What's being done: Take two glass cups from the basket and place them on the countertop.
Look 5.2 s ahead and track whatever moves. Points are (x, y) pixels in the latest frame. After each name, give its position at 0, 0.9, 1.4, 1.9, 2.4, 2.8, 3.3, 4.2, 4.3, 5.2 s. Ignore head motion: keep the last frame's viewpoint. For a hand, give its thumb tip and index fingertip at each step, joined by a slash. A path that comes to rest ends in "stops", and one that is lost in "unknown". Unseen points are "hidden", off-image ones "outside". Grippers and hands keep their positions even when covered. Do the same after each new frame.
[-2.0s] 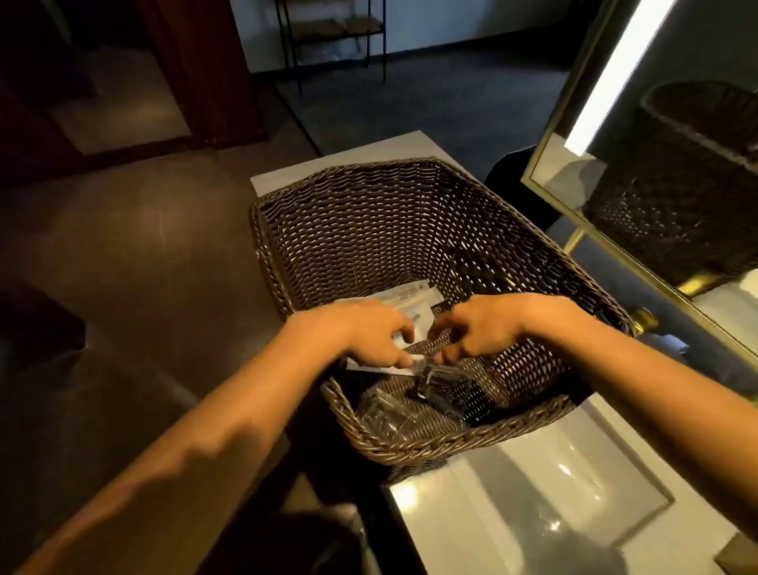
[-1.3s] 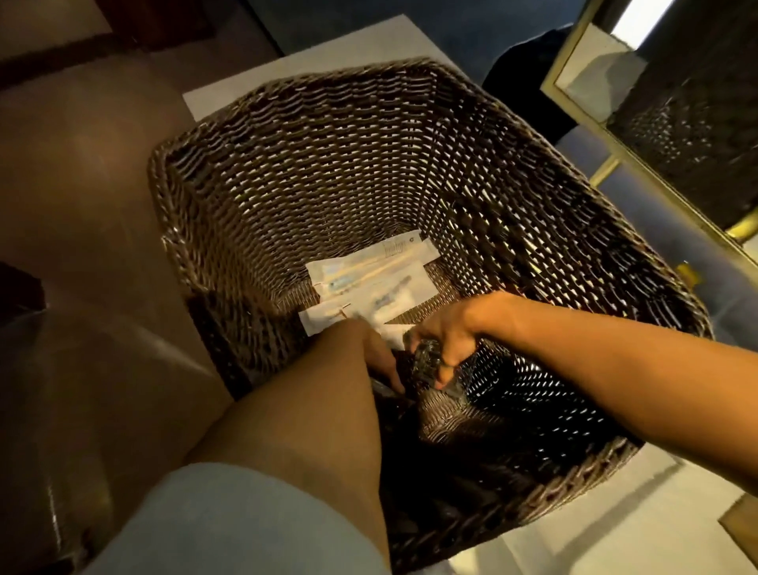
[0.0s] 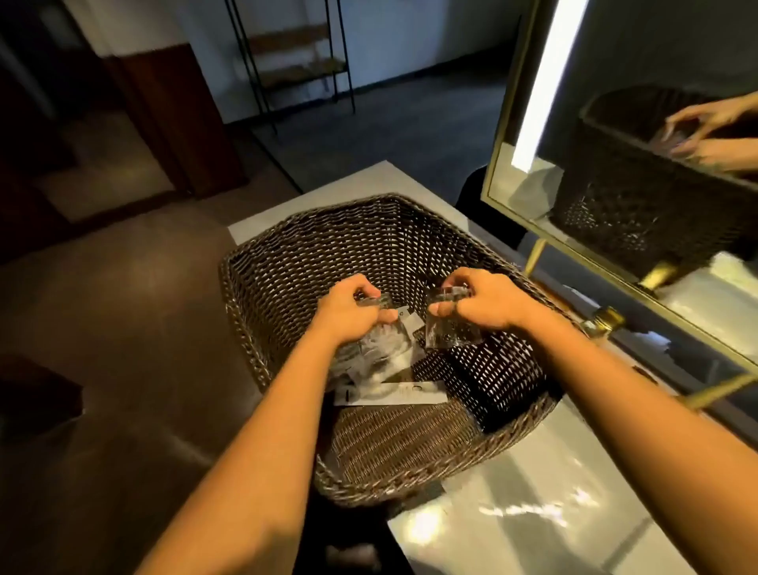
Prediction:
clear glass cup: (381, 336) (595, 471) outside outside outside outside outside outside outside outside
clear glass cup: (451, 318) outside outside hidden hidden hidden outside outside outside outside
left hand: (403, 317)/(384, 301) (618, 454)/(607, 390) outside unknown
right hand: (431, 308)/(440, 289) outside outside unknown

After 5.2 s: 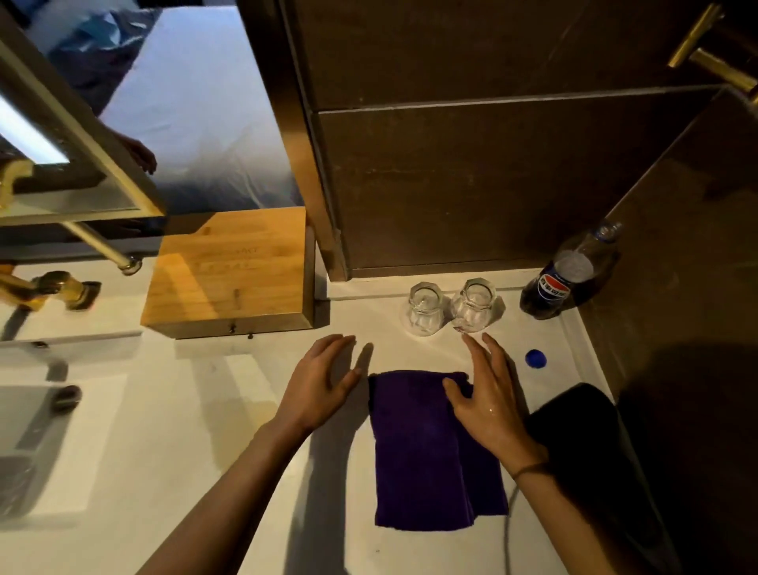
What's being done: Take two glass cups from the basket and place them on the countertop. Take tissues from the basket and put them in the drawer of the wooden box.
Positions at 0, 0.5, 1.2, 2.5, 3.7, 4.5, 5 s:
left hand: (361, 370)/(353, 337) outside outside outside outside outside outside
right hand: (446, 381)/(467, 336) (327, 551)/(319, 544) outside outside outside outside outside

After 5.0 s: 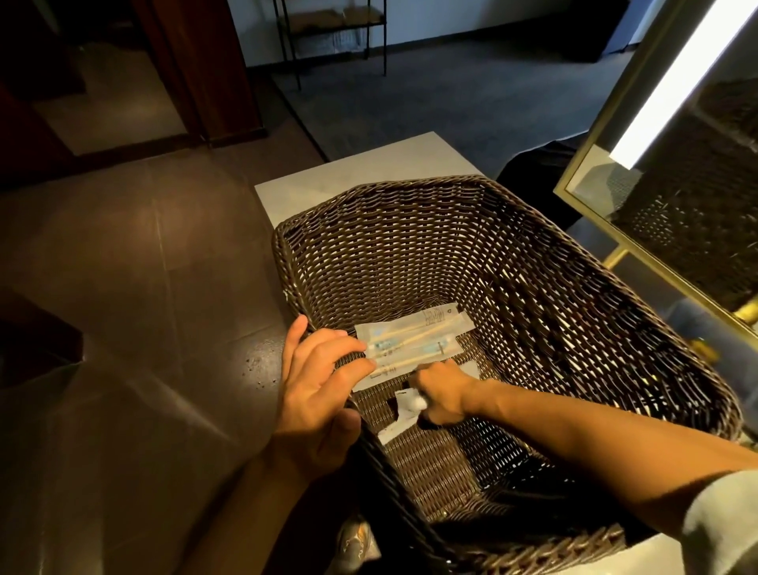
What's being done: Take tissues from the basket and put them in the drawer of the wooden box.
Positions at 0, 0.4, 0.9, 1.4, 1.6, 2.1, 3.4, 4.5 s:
white tissue packets: (415, 362) (416, 344) (419, 334) (407, 330) (410, 332) (399, 330) (654, 452) outside
left hand: (353, 382)/(373, 353) (350, 382)/(369, 356) (350, 382)/(371, 357) (348, 380)/(372, 357) (349, 385)/(372, 358) (346, 380)/(371, 355) outside/(566, 550) outside
right hand: (420, 415)/(413, 395) (407, 380)/(395, 350) (424, 359)/(403, 328) (404, 354)/(395, 327) (405, 351)/(389, 324) (414, 341)/(417, 334) (644, 488)/(653, 448) outside

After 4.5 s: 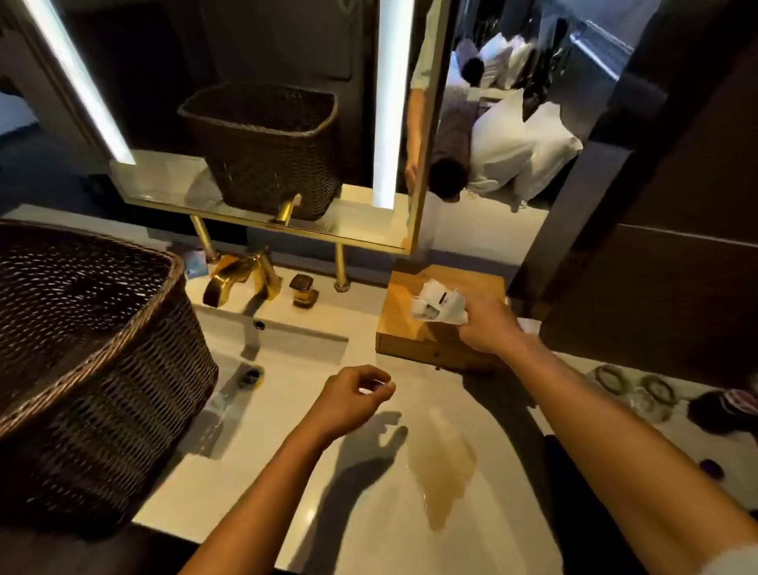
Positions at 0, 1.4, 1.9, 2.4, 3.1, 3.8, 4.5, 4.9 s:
white tissue packets: (445, 305) (456, 312) (456, 312) (456, 313) (417, 320) (424, 362) (436, 363) (435, 364)
wooden box drawer: (436, 353) (433, 355) (434, 369) stops
left hand: (396, 384)/(394, 380) (435, 370)/(444, 375) (433, 402)/(445, 411) (394, 422)/(397, 374) (388, 427)/(394, 372) (404, 408)/(400, 368) (434, 380)/(421, 350) (436, 387)/(427, 356)
right hand: (458, 331)/(453, 302) (426, 320)/(441, 291) (426, 320)/(442, 293) (428, 322)/(448, 304) (397, 326)/(413, 319) (410, 380)/(421, 351) (429, 374)/(446, 354) (427, 376)/(437, 353)

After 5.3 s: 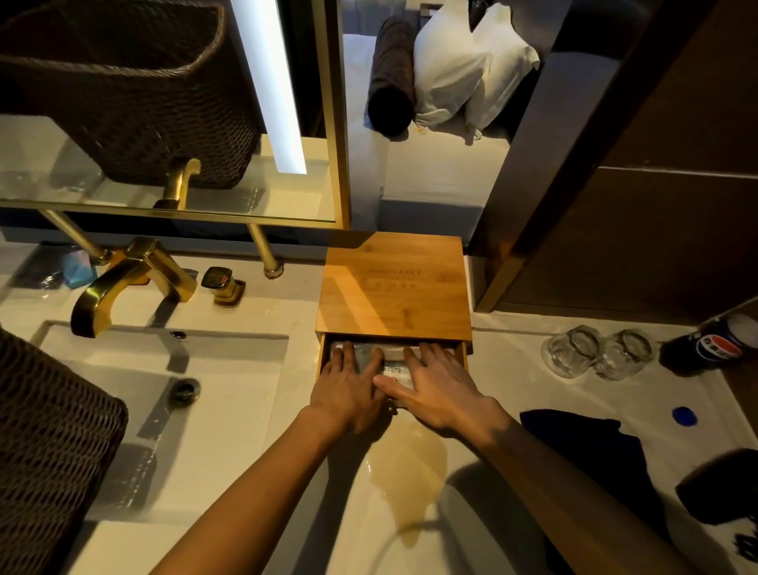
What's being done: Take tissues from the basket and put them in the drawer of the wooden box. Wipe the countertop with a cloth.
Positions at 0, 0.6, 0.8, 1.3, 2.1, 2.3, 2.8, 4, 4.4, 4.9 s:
wooden box drawer: (392, 370) (393, 375) (393, 374) (392, 374) (395, 359) (395, 353) (397, 344) stops
purple cloth: (595, 480) (595, 480) (595, 480) (595, 480) (595, 480) (595, 480) (595, 480) (610, 502) (608, 515) (511, 573)
left hand: (388, 383)/(379, 343) (375, 299)/(370, 271) (382, 297)/(377, 261) (379, 294)/(376, 261) (378, 293)/(376, 260) (379, 293)/(377, 260) (378, 294)/(376, 261) (322, 471)/(315, 427) (299, 550)/(295, 495) (296, 551)/(291, 498)
right hand: (381, 378)/(399, 349) (396, 408)/(393, 428) (387, 407)/(381, 407) (388, 407)/(382, 412) (388, 373)/(383, 380) (390, 363)/(384, 370) (389, 348)/(384, 356) (530, 459)/(547, 431) (556, 479)/(574, 435) (472, 520)/(504, 490)

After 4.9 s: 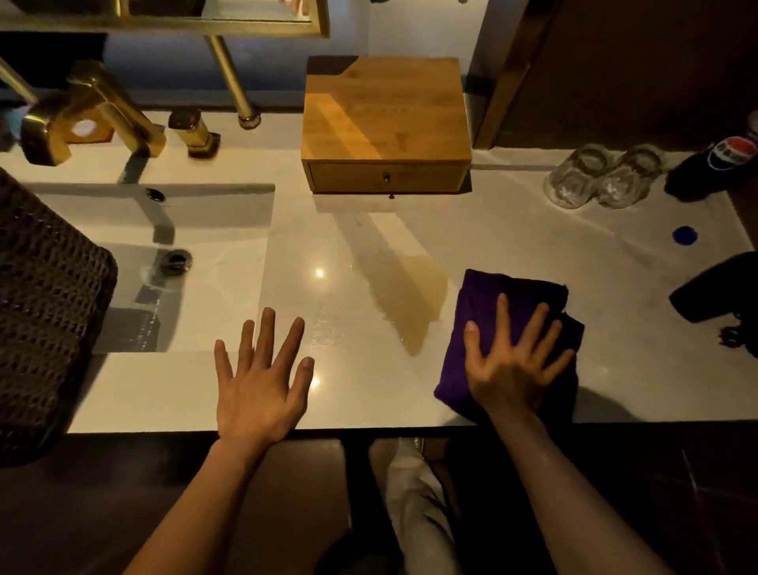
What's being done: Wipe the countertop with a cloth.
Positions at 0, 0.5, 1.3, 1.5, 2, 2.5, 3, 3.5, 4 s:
purple cloth: (512, 350) (436, 271) (412, 277) (470, 292) (432, 336) (356, 244) (306, 234) (334, 276) (441, 264)
left hand: (305, 360)/(295, 318) (300, 357)/(289, 317) (285, 351)/(265, 316) (286, 351)/(266, 318) (286, 352)/(265, 320) (288, 353)/(267, 321) (285, 349)/(262, 319) (287, 353)/(261, 323) (290, 351)/(264, 325)
right hand: (473, 331)/(503, 306) (402, 264)/(421, 227) (391, 299)/(374, 260) (442, 299)/(444, 262) (405, 316)/(436, 296) (340, 254)/(337, 216) (309, 264)/(278, 235) (361, 321)/(310, 308) (425, 281)/(414, 239)

